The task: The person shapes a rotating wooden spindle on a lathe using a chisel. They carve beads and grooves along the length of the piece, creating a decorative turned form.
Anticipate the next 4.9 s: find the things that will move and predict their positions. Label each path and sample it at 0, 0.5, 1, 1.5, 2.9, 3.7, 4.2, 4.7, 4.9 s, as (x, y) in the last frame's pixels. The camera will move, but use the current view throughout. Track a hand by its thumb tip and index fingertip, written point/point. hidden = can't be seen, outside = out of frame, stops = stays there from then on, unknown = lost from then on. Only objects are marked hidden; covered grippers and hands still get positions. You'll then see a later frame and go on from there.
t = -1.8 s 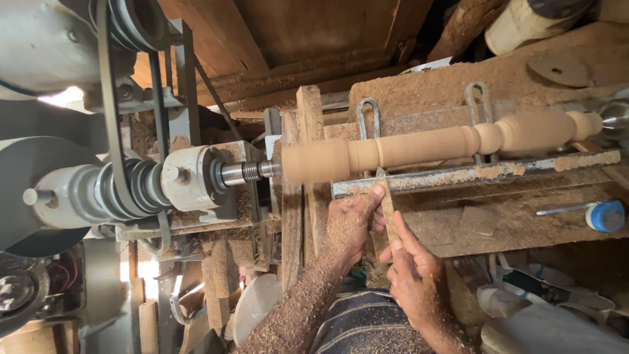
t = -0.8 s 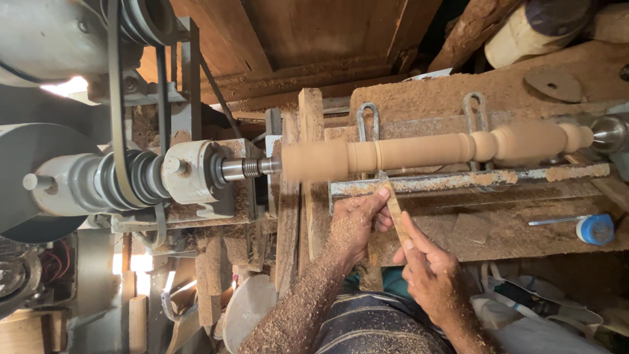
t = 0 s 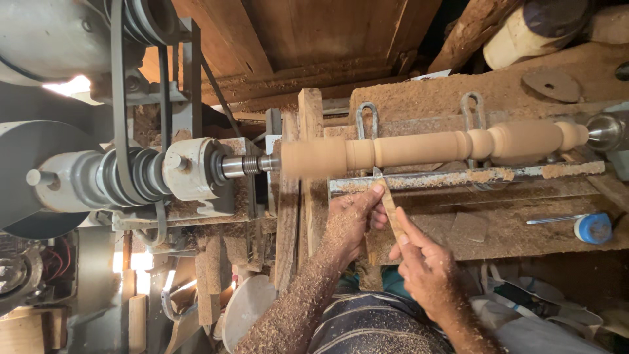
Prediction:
flat metal turning chisel: (397, 226) (391, 227) (392, 224) (393, 224) (426, 249) (369, 258) (379, 243) (374, 238) (373, 236)
left hand: (378, 188)/(383, 203) (376, 188)/(379, 203) (375, 186)/(379, 202) (376, 186)/(379, 202) (403, 216)/(409, 229) (352, 236)/(360, 235) (357, 202)/(366, 209) (359, 196)/(365, 208) (357, 194)/(365, 207)
right hand: (401, 240)/(399, 214) (395, 244)/(395, 216) (394, 238)/(394, 213) (397, 240)/(396, 211) (434, 274)/(428, 239) (377, 271)/(372, 237) (382, 258)/(381, 228) (373, 248)/(376, 221) (374, 248)/(377, 221)

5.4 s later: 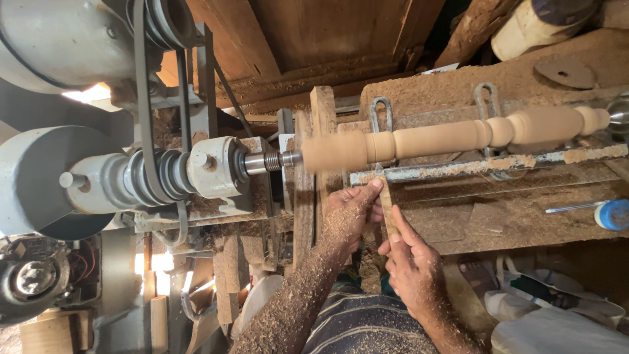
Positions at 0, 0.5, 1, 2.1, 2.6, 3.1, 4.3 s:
flat metal turning chisel: (392, 225) (395, 222) (402, 226) (387, 222) (386, 223) (400, 218) (406, 214)
right hand: (392, 237)/(394, 209) (397, 233)/(396, 207) (402, 235)/(400, 206) (388, 232)/(389, 205) (384, 233)/(388, 205) (404, 229)/(401, 203) (410, 229)/(407, 202)

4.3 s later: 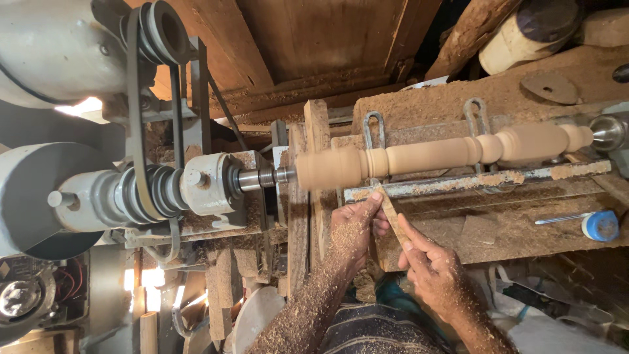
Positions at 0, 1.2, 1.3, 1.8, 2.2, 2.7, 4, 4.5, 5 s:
flat metal turning chisel: (401, 234) (401, 236) (401, 236) (392, 243) (389, 240) (412, 240) (399, 243) (414, 232) (394, 251)
left hand: (376, 195)/(384, 212) (374, 196)/(382, 212) (374, 196)/(382, 212) (370, 197)/(376, 212) (369, 195)/(375, 211) (379, 197)/(387, 212) (373, 199)/(379, 216) (378, 194)/(388, 209) (374, 212)/(384, 225)
right hand: (406, 249)/(402, 221) (405, 247)/(400, 219) (404, 246)/(400, 219) (392, 250)/(391, 222) (388, 248)/(388, 223) (415, 248)/(408, 220) (401, 252)/(397, 224) (418, 239)/(411, 214) (412, 271)/(407, 243)

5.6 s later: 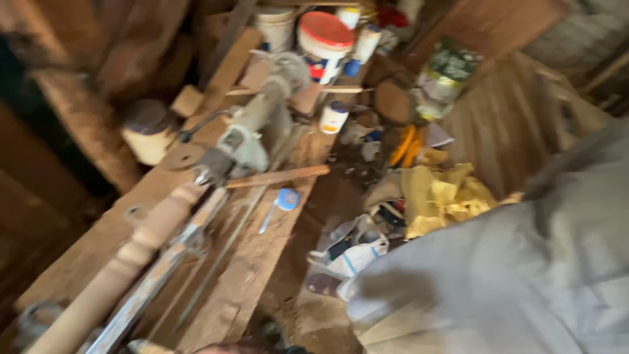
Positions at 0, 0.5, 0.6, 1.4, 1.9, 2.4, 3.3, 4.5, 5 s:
flat metal turning chisel: outside (190, 348) (193, 345) outside outside outside outside (140, 333) outside

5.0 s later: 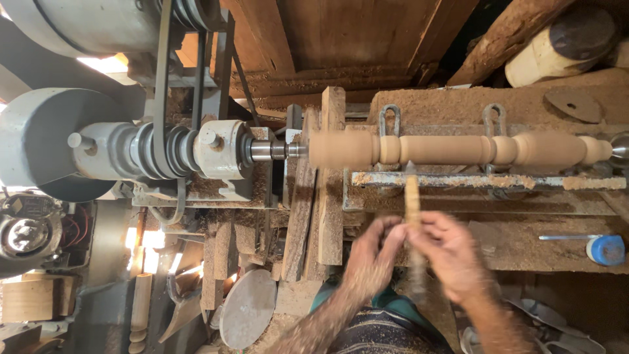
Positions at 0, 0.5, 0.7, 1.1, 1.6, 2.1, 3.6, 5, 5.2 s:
flat metal turning chisel: (415, 232) (371, 232) (369, 231) (363, 227) (332, 211) (337, 258) (389, 220) (390, 216) (394, 227)
left hand: (396, 226)/(397, 225) (364, 243)/(368, 242) (368, 236)/(371, 236) (363, 235)/(366, 232) (332, 219)/(333, 217) (332, 228)/(350, 246) (369, 186)/(378, 197) (366, 184)/(374, 196) (378, 193)/(383, 199)
right hand: (408, 233)/(403, 223) (374, 214)/(385, 185) (373, 211)/(384, 180) (368, 207)/(377, 178) (351, 201)/(368, 174) (360, 247)/(365, 219) (391, 230)/(389, 204) (394, 227)/(390, 201) (396, 236)/(395, 214)

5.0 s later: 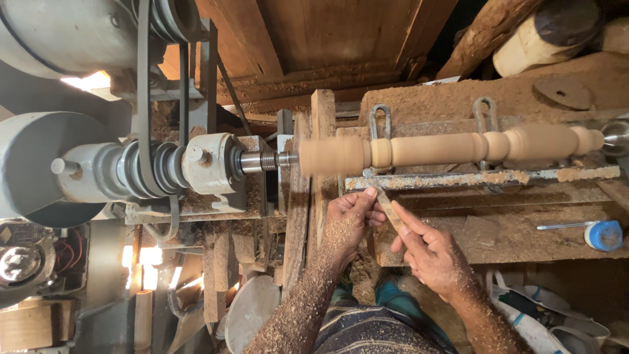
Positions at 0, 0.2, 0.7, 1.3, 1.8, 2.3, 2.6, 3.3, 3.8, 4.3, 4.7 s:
flat metal turning chisel: (397, 222) (402, 234) (433, 272) (376, 244) (376, 239) (351, 231) (329, 221) (388, 244) (385, 237) (384, 229) (382, 229)
left hand: (371, 190)/(379, 202) (384, 200)/(389, 205) (424, 317)/(432, 309) (382, 266)/(383, 262) (381, 249)/(385, 246) (352, 241)/(357, 246) (326, 227)/(334, 239) (371, 208)/(380, 219) (374, 191)/(380, 205) (373, 187)/(379, 207) (371, 187)/(377, 206)
right hand: (402, 234)/(396, 207) (404, 242)/(401, 219) (435, 255)/(433, 223) (379, 220)/(385, 195) (375, 207)/(379, 187) (360, 204)/(366, 184) (351, 202)/(360, 181) (389, 235)/(379, 236) (386, 247)/(388, 218) (386, 243)/(388, 215) (383, 242)/(387, 214)

